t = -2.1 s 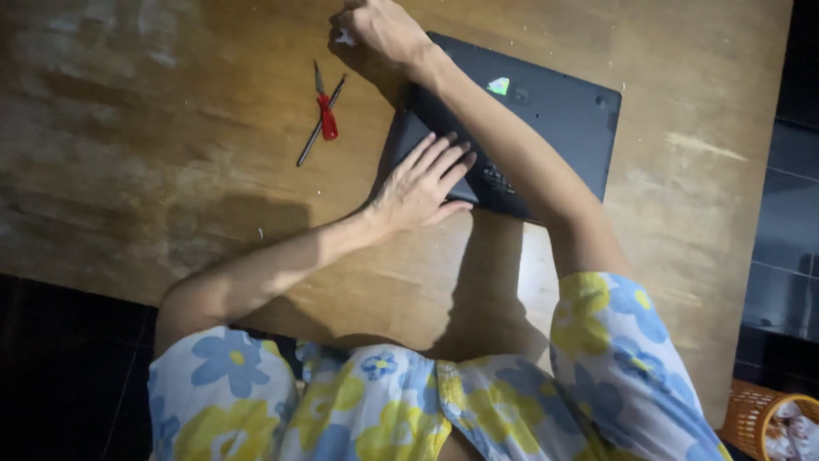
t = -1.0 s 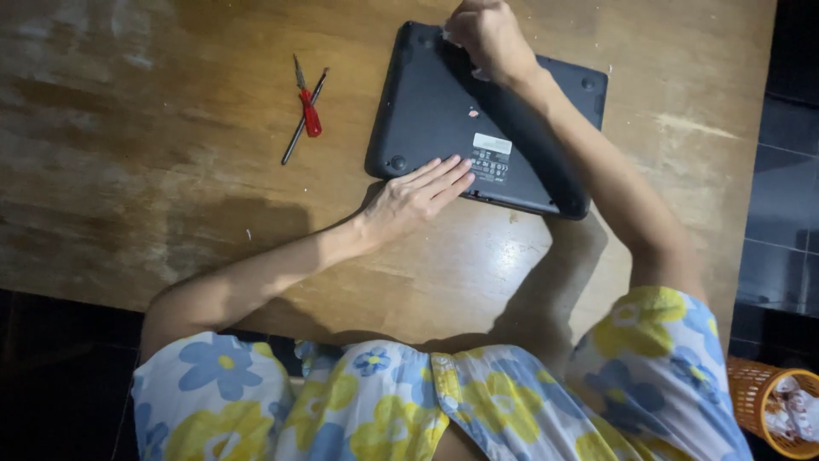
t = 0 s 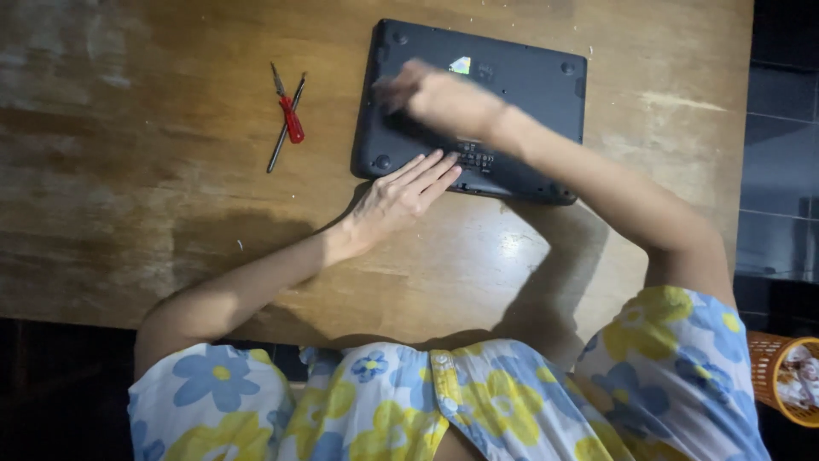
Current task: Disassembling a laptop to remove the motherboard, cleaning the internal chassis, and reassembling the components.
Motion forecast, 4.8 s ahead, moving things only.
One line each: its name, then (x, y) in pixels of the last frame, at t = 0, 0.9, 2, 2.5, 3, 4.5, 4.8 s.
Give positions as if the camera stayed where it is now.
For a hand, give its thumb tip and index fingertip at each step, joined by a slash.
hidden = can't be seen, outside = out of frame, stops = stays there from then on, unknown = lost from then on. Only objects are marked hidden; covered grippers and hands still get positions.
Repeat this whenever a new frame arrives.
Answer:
crumpled white tissue: (380, 95) (563, 53) (447, 112) (516, 130) (482, 102) (494, 46) (395, 18)
right hand: (415, 103)/(384, 103) (575, 59)/(555, 44) (468, 141)/(439, 121) (515, 136)/(510, 137) (488, 109)/(482, 112) (503, 40)/(506, 56) (401, 21)/(401, 20)

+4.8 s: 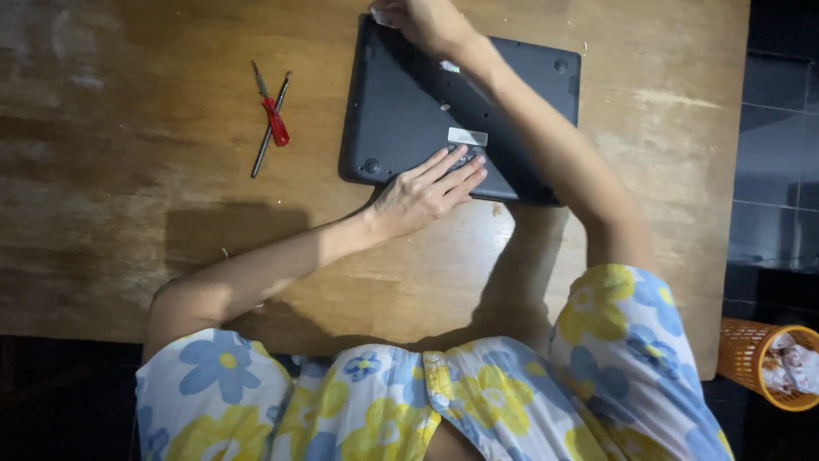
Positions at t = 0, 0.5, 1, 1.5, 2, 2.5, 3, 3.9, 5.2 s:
crumpled white tissue: (381, 17) (499, 36) (431, 62) (352, 93) (418, 193) (552, 176) (569, 164) (429, 47) (401, 56)
left hand: (468, 188)/(484, 172) (464, 187)/(483, 173) (468, 198)/(480, 173) (457, 194)/(479, 178) (395, 119)/(407, 99) (441, 157)/(451, 111) (447, 196)/(466, 142) (443, 196)/(461, 143) (436, 194)/(422, 180)
right hand: (389, 20)/(388, 18) (493, 35)/(494, 34) (359, 125)/(374, 140) (384, 120)/(351, 110) (406, 194)/(410, 180) (555, 163)/(554, 157) (579, 147)/(588, 160) (450, 44)/(418, 35) (392, 49)/(393, 56)

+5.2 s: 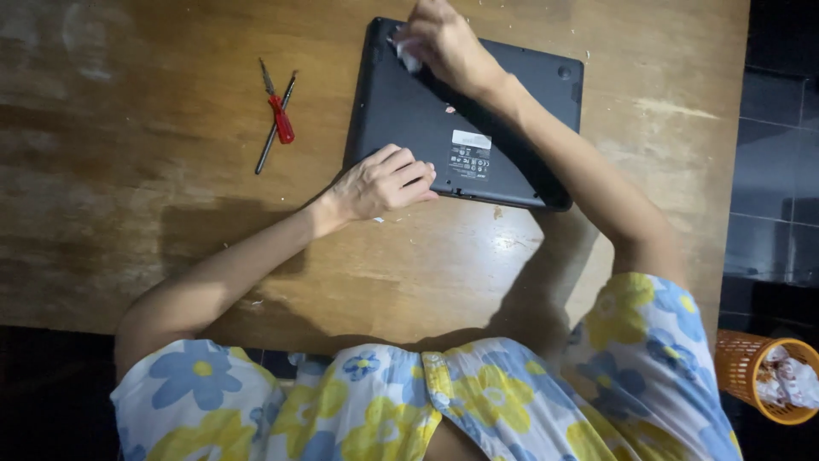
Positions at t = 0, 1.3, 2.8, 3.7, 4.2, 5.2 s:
black laptop bottom cover: (466, 114) (466, 114) (466, 114) (470, 111) (530, 65) (468, 132)
crumpled white tissue: (409, 55) (524, 138) (532, 97) (589, 115) (722, 91) (464, 178)
left hand: (440, 191)/(427, 177) (423, 100)/(399, 41) (420, 99)/(394, 41) (380, 97)/(356, 13) (383, 37)/(366, 9) (353, 132)/(364, 141)
right hand: (401, 47)/(402, 55) (527, 152)/(524, 135) (537, 100)/(528, 103) (584, 116)/(591, 106) (702, 93)/(736, 92) (480, 184)/(474, 162)

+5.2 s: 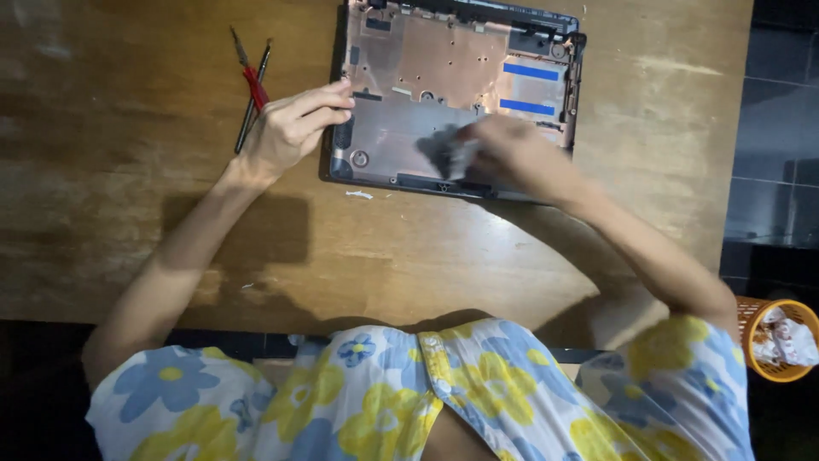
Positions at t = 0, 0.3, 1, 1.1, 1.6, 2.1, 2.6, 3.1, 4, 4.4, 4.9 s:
crumpled white tissue: (454, 152) (364, 128) (363, 142) (403, 163) (398, 138) (366, 78) (352, 43) (360, 47) (446, 89) (457, 85) (485, 76)
right hand: (471, 159)/(464, 135) (384, 142)/(361, 126) (378, 159)/(373, 146) (409, 180)/(408, 170) (393, 155)/(394, 145) (371, 83)/(370, 78) (363, 46)/(366, 44) (370, 50)/(368, 44) (447, 94)/(441, 79) (477, 84)/(467, 89) (489, 72)/(486, 70)

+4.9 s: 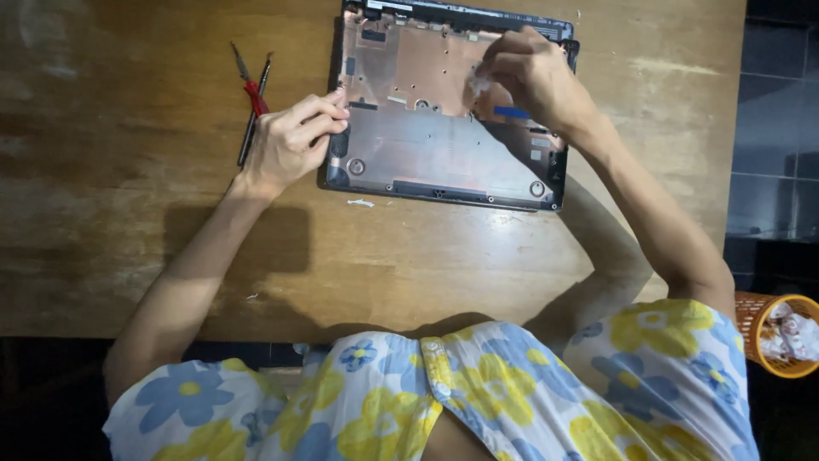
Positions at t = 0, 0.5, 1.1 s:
crumpled white tissue: (480, 83) (487, 84) (499, 108)
right hand: (485, 79)/(481, 77) (482, 103)/(485, 99) (497, 113)/(491, 108)

